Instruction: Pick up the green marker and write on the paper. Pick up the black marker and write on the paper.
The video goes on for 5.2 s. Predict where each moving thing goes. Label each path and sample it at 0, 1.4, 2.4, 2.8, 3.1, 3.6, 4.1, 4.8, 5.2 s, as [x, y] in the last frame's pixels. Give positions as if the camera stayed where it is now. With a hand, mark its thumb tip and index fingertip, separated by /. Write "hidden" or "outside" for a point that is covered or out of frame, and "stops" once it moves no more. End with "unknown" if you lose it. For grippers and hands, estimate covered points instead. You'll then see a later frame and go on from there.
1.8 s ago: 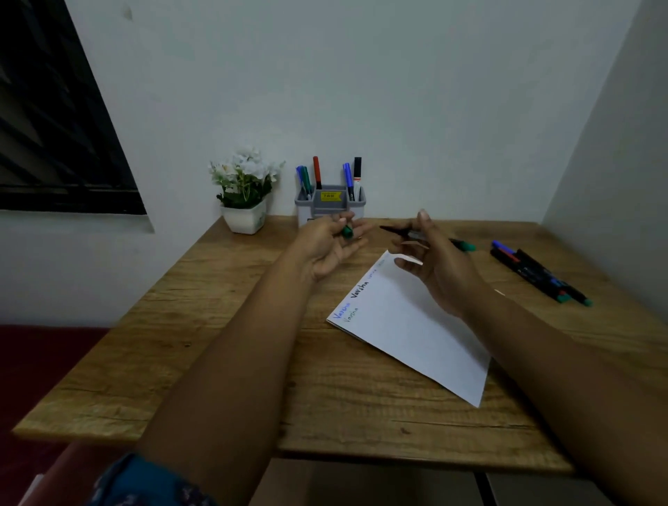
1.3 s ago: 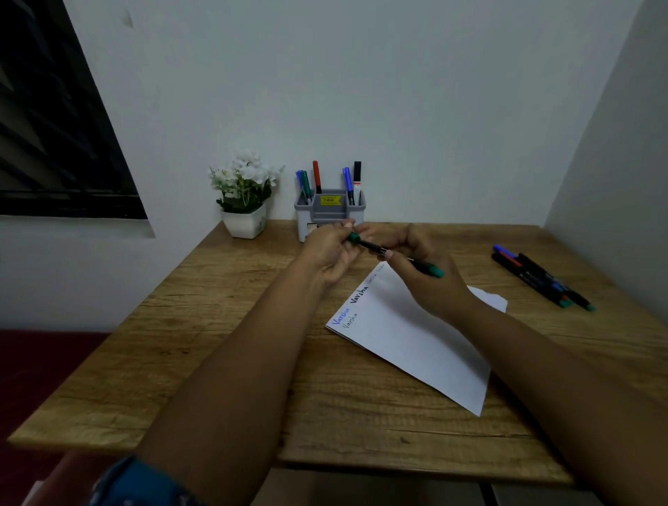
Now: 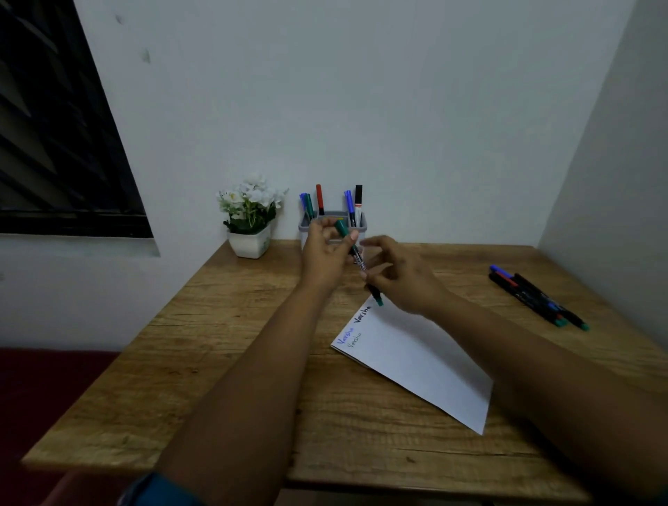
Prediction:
green marker: [360, 263] [322, 207] stops
green marker cap: [341, 228] [319, 197] stops
black marker with green end: [525, 299] hidden [511, 286] [482, 281] [421, 267] [423, 278] [392, 282] [397, 296] [398, 296]
black marker cap: [496, 279] hidden [497, 279] [464, 273] [400, 258] [374, 274] [348, 288] stops
left hand: [356, 232]/[342, 221] [340, 243]/[337, 245] [396, 272]/[395, 267] [394, 272]/[395, 268] [395, 255]/[403, 266] [337, 250]/[344, 258] [355, 325]/[354, 299] stops
right hand: [362, 273]/[361, 238] [381, 199]/[376, 198] [509, 292]/[520, 286] [472, 278]/[483, 286] [411, 263]/[414, 270] [410, 273]/[391, 256] [369, 301]/[375, 308] [368, 318]/[365, 319] [369, 322]/[366, 321]

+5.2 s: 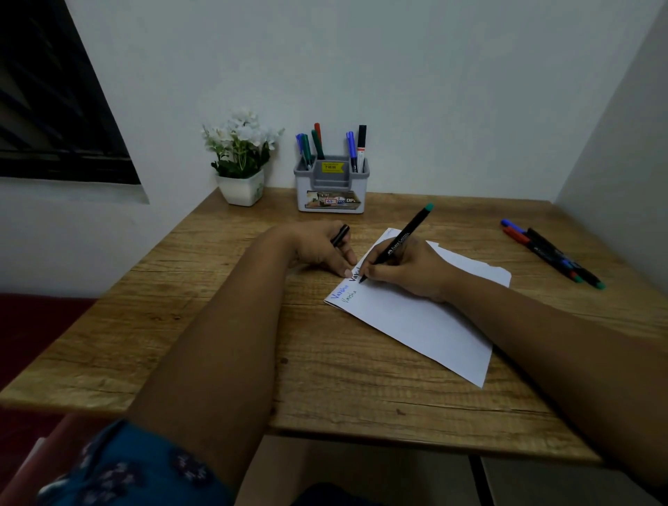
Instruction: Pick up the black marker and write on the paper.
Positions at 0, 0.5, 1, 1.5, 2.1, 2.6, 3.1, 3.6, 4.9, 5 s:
black marker with green end: [398, 241] [400, 239] [400, 238] [403, 237] [405, 233] [427, 218] [407, 223] [397, 237] [360, 205] [359, 205]
black marker cap: [340, 235] [340, 235] [340, 235] [340, 235] [340, 235] [340, 235] [349, 211] [371, 215] [340, 168] [350, 164]
left hand: [346, 279]/[352, 248] [346, 279]/[354, 248] [345, 279]/[351, 249] [344, 279]/[350, 248] [346, 279]/[351, 249] [350, 275]/[352, 247] [350, 193]/[367, 199] [375, 199]/[392, 207] [351, 184]/[347, 175] [352, 186]/[351, 176]
right hand: [366, 273]/[362, 272] [369, 270]/[366, 268] [370, 270]/[367, 269] [371, 267]/[369, 266] [374, 261]/[373, 261] [389, 237]/[387, 238] [401, 210]/[377, 211] [383, 228]/[381, 213] [370, 216]/[365, 194] [353, 218]/[364, 163]

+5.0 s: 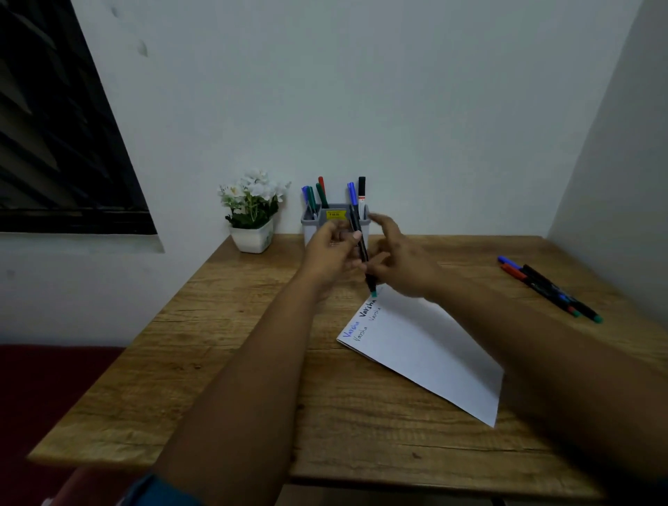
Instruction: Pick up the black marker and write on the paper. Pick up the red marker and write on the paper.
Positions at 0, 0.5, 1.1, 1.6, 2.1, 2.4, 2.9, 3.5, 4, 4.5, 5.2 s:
black marker with green end: [363, 251] [332, 199] [321, 217] stops
black marker cap: [354, 216] [334, 178] [315, 199] stops
red marker: [540, 290] [540, 290] [540, 290] [514, 272] [499, 280] [444, 261] [405, 268] [431, 222] [414, 280] stops
red marker cap: [514, 271] [514, 271] [514, 271] [510, 269] [490, 274] [427, 254] [385, 260] [347, 271] [354, 292] stops
white sheet of paper: [429, 342] [429, 342] [429, 342] [429, 342] [429, 342] [429, 342] [429, 342] [429, 342] [418, 363] [423, 360] [423, 360]
left hand: [356, 234]/[355, 225] [304, 234]/[299, 231] [391, 242]/[386, 246] [428, 279]/[424, 274] [417, 276]/[414, 273] [412, 255]/[400, 244] [394, 252]/[398, 262] [370, 290]/[372, 274] [370, 317]/[384, 293] [369, 317]/[384, 300] [369, 317]/[384, 300]
right hand: [358, 264]/[366, 214] [334, 208]/[328, 164] [393, 237]/[389, 233] [520, 282]/[518, 277] [489, 270]/[508, 280] [449, 256]/[447, 260] [403, 265]/[392, 262] [424, 244]/[418, 240] [392, 300]/[390, 300] stops

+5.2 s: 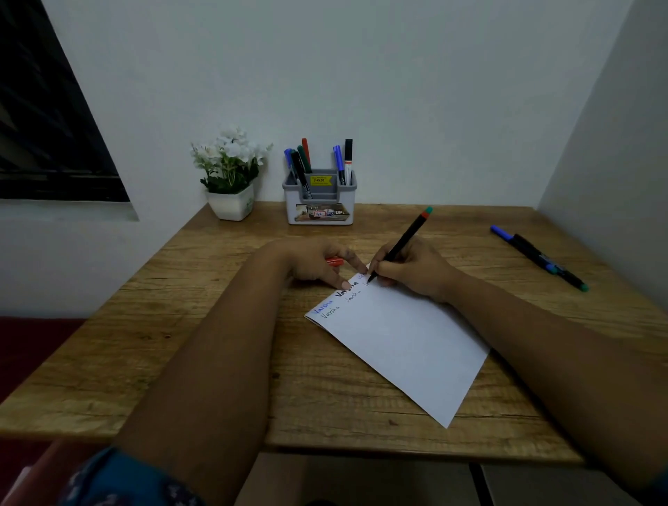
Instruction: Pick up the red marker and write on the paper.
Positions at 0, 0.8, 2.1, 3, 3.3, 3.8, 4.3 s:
red marker: [400, 244] [403, 242] [434, 207] [377, 245] [378, 244] [370, 246] [357, 242]
red marker cap: [335, 262] [335, 262] [330, 223] [326, 220] [331, 222] [336, 223] [332, 219]
left hand: [351, 286]/[368, 268] [351, 286]/[368, 268] [343, 204]/[347, 208] [320, 203]/[314, 204] [329, 203]/[324, 201] [332, 202]/[330, 204] [335, 216]/[329, 205]
right hand: [378, 267]/[374, 271] [380, 265]/[375, 268] [399, 220]/[414, 221] [375, 245]/[372, 240] [373, 245]/[369, 236] [366, 249]/[360, 237] [341, 258]/[340, 226]

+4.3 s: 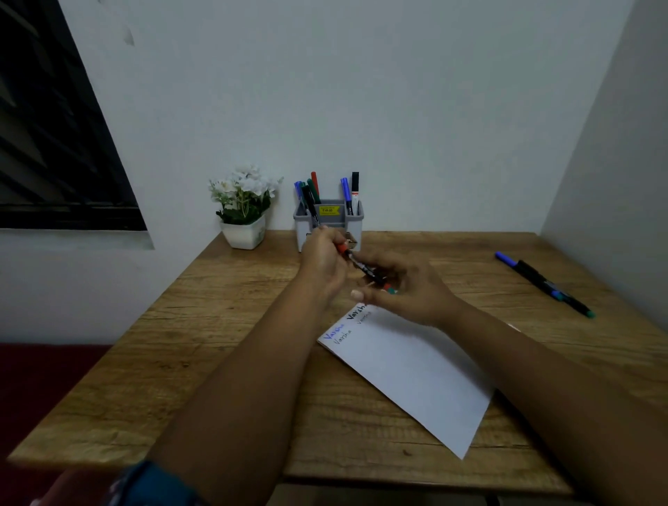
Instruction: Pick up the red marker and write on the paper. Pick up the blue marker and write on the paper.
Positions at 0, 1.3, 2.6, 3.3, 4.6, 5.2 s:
red marker: [366, 270] [317, 219] stops
red marker cap: [342, 249] [308, 208] stops
blue marker: [530, 276] [530, 276] [413, 261] [424, 245] [418, 274] [422, 271]
blue marker cap: [505, 259] [505, 259] hidden [335, 265] [343, 289] [345, 289]
left hand: [344, 246]/[340, 236] [351, 231]/[343, 230] [401, 264]/[406, 243] [366, 269]/[356, 268] [370, 314]/[382, 291] [371, 315]/[382, 292]
right hand: [352, 288]/[350, 256] [396, 211]/[385, 208] [417, 268]/[407, 263] [426, 255]/[401, 235] [390, 298]/[387, 300] [395, 293]/[393, 296]

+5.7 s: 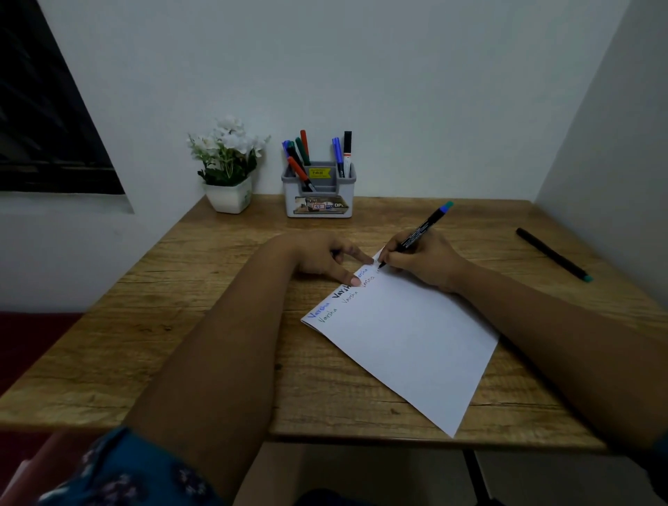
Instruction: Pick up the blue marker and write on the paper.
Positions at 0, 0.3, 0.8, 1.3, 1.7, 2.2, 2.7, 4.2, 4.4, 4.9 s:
blue marker: [416, 235] [417, 234] [416, 235] [419, 231] [424, 228] [421, 219] [399, 237] [317, 168] [309, 173] [309, 173]
blue marker cap: [336, 254] [336, 254] [336, 253] [335, 254] [335, 254] [353, 224] [353, 249] [310, 151] [297, 157] [297, 157]
left hand: [362, 280]/[374, 258] [361, 279]/[373, 257] [361, 280]/[372, 257] [361, 280]/[374, 258] [360, 281]/[373, 258] [355, 232]/[365, 232] [373, 241]/[374, 252] [300, 192]/[282, 185] [324, 193]/[305, 181] [423, 236]/[415, 243]
right hand: [387, 259]/[384, 261] [387, 257]/[386, 261] [386, 258]/[384, 261] [390, 253]/[391, 259] [393, 250]/[395, 256] [413, 208]/[396, 215] [388, 228]/[389, 236] [324, 173]/[305, 131] [340, 163]/[318, 118] [532, 247]/[531, 245]

